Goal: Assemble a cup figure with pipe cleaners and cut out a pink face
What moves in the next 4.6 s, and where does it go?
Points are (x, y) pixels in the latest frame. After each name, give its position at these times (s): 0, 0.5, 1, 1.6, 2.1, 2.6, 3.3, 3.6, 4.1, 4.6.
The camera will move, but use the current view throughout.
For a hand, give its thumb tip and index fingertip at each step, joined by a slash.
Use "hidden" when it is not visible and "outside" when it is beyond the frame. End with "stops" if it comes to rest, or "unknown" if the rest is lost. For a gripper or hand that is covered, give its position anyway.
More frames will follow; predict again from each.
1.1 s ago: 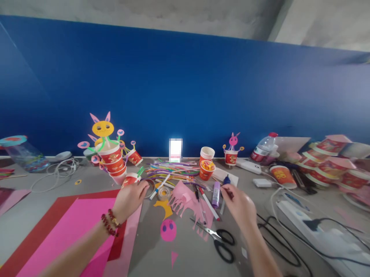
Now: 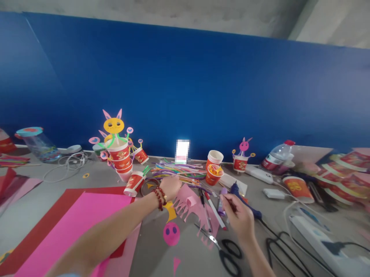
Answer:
white marker with black tip: (215, 211) (215, 211) (218, 209) (223, 227) (227, 220) (201, 239) (197, 243) stops
left hand: (182, 189)/(182, 184) (186, 180)/(185, 177) (210, 213)/(213, 207) (200, 236)/(191, 233) (165, 244)/(167, 243) (165, 253)/(167, 253) (165, 259)/(168, 253) stops
right hand: (223, 198)/(222, 202) (219, 200)/(217, 204) (215, 209)/(203, 211) (208, 222)/(208, 231) (211, 207)/(211, 212) (183, 232)/(186, 235) (180, 231)/(181, 239) stops

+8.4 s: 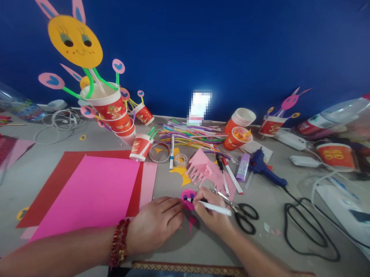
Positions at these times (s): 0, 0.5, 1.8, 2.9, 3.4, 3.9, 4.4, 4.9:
white marker with black tip: (210, 206) (210, 206) (211, 207) (213, 206) (212, 206) (218, 201) stops
right hand: (199, 200)/(199, 207) (198, 200)/(198, 207) (198, 201)/(198, 208) (199, 198)/(201, 207) (199, 199)/(200, 207) (203, 194)/(203, 198) (205, 198)/(205, 205) (205, 199)/(204, 206)

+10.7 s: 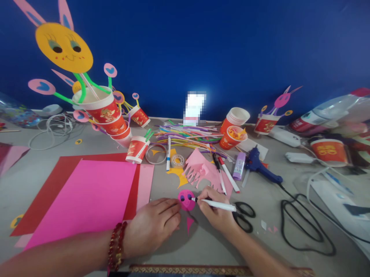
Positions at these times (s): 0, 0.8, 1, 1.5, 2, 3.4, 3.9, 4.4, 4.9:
white marker with black tip: (214, 204) (214, 203) (215, 203) (214, 204) (214, 203) (216, 203) (219, 200) (224, 204) (213, 228)
right hand: (201, 198)/(202, 206) (203, 198)/(203, 206) (203, 198)/(203, 206) (201, 199)/(202, 206) (202, 199)/(202, 207) (204, 197)/(203, 204) (204, 194)/(205, 201) (206, 198)/(207, 202) (198, 222)/(196, 227)

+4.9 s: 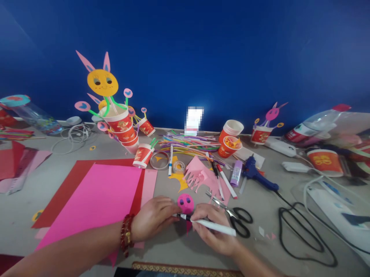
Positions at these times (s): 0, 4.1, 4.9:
white marker with black tip: (208, 224) (225, 244) (201, 171)
left hand: (180, 219)/(184, 212) (209, 251)/(190, 230) (195, 177)/(190, 175)
right hand: (196, 219)/(194, 223) (203, 242)/(180, 222) (232, 188)/(231, 187)

